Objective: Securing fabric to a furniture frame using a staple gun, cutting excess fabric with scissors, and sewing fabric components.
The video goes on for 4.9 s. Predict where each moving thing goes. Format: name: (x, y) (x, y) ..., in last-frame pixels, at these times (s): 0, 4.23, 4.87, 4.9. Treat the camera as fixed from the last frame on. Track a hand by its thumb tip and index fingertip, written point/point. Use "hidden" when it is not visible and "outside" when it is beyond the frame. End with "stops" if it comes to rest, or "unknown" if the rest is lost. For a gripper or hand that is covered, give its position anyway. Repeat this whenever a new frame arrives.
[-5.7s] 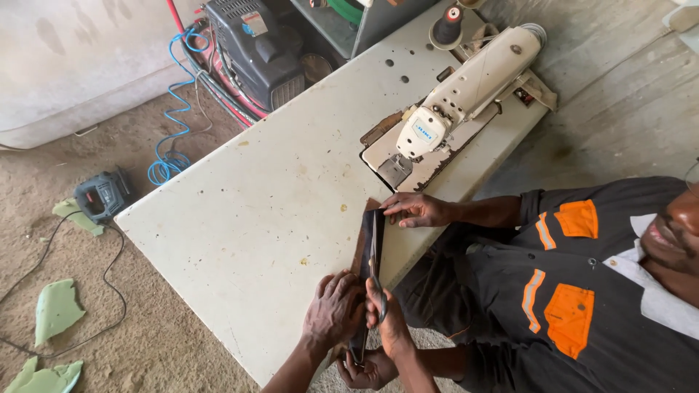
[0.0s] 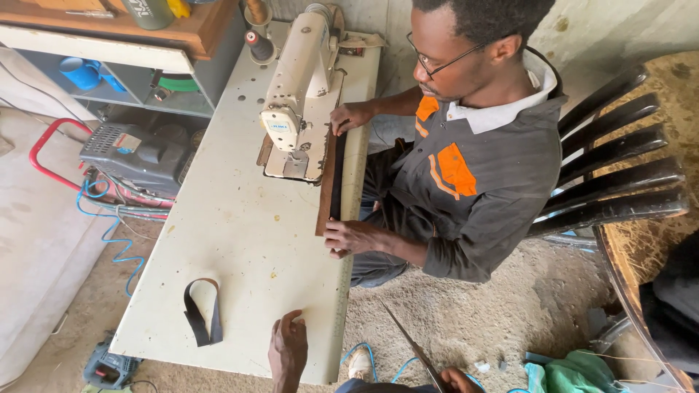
left hand: (299, 320)/(300, 314) (300, 313)/(300, 307) (340, 220)/(335, 220) (341, 221)/(335, 220)

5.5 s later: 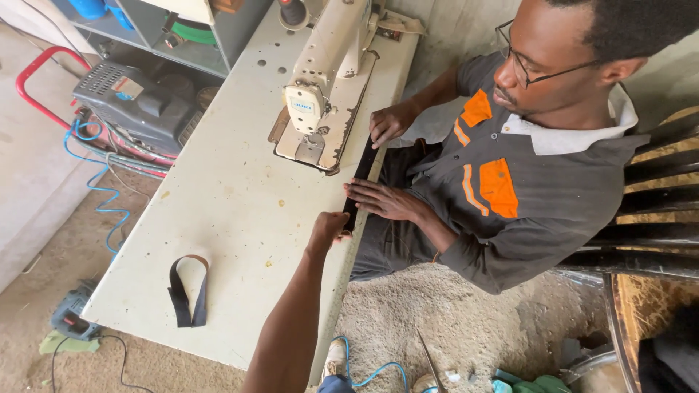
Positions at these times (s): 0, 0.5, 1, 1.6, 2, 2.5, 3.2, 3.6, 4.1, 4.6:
black-handled tailor's scissors: hidden (344, 345) (278, 313) stops
long black fabric strip with brown backing: (360, 177) (354, 185) (329, 230) (338, 275) (350, 285) (316, 309) (299, 257) (304, 257) (313, 254) (313, 250)
left hand: (350, 217)/(350, 220) (331, 234)/(329, 234) (303, 284)/(299, 274) (324, 302)/(325, 305) (335, 311)/(336, 316) (303, 324)/(314, 295) (288, 268)/(290, 246) (290, 249)/(291, 245) (303, 264)/(301, 261) (307, 269)/(308, 269)

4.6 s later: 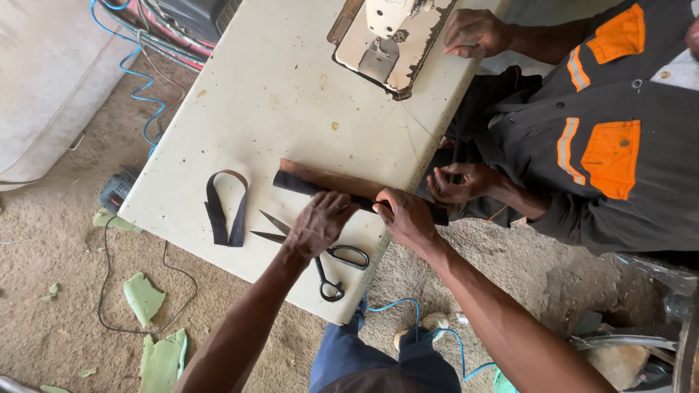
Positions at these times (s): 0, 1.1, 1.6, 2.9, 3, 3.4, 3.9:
long black fabric strip with brown backing: (363, 193) (354, 197) (354, 199) (353, 201) (351, 200) (346, 199) (360, 207)
left hand: (353, 212)/(353, 211) (351, 213)/(355, 208) (349, 214)/(347, 208) (298, 182)/(287, 183) (307, 178)/(287, 182) (305, 180)/(286, 178) (329, 202)/(312, 181)
right hand: (376, 206)/(378, 200) (373, 213)/(363, 207) (371, 218)/(356, 207) (365, 220)/(350, 208) (358, 218)/(352, 209) (351, 209)/(362, 196) (365, 212)/(362, 201)

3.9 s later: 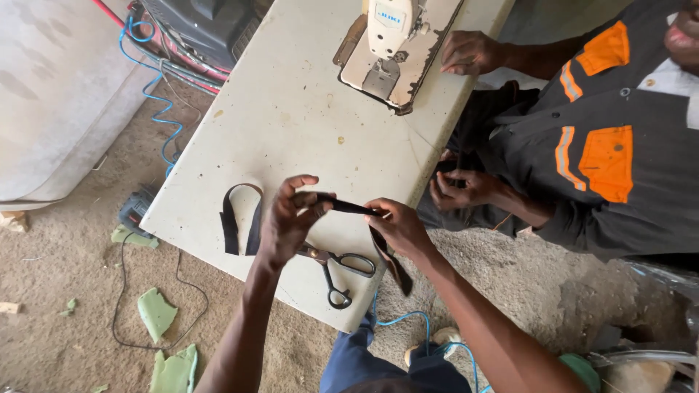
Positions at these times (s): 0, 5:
long black fabric strip with brown backing: (363, 211) outside
left hand: (333, 205)/(316, 186) outside

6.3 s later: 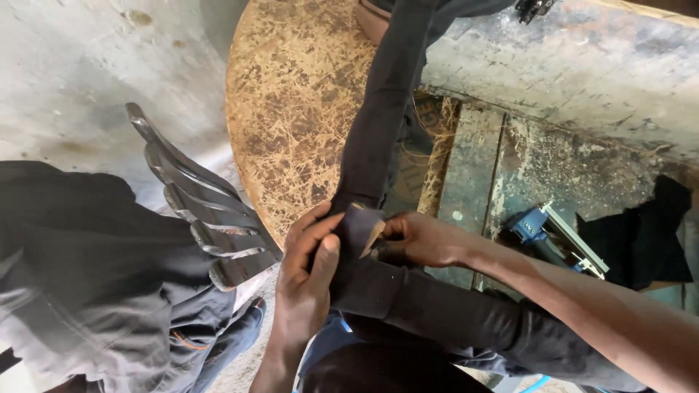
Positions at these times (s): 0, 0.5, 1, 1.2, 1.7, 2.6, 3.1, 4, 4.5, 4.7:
long black fabric strip with brown backing: (358, 231) (355, 228) (351, 230) (350, 229) (355, 252) (349, 262) (348, 265) (367, 243) (352, 243) (351, 239)
left hand: (333, 243)/(341, 219) (327, 242)/(329, 207) (334, 245)/(333, 210) (334, 245)/(333, 210) (323, 241)/(331, 211) (301, 278)/(307, 249) (273, 260)/(280, 255) (355, 249)/(346, 220) (358, 244)/(344, 225) (363, 239)/(345, 227)
right hand: (371, 252)/(361, 259) (374, 249)/(369, 236) (375, 226)/(381, 239) (361, 232)/(387, 256) (381, 243)/(384, 262) (376, 248)/(397, 263) (377, 247)/(396, 261) (381, 239)/(377, 232) (375, 247)/(393, 264) (369, 248)/(387, 266)

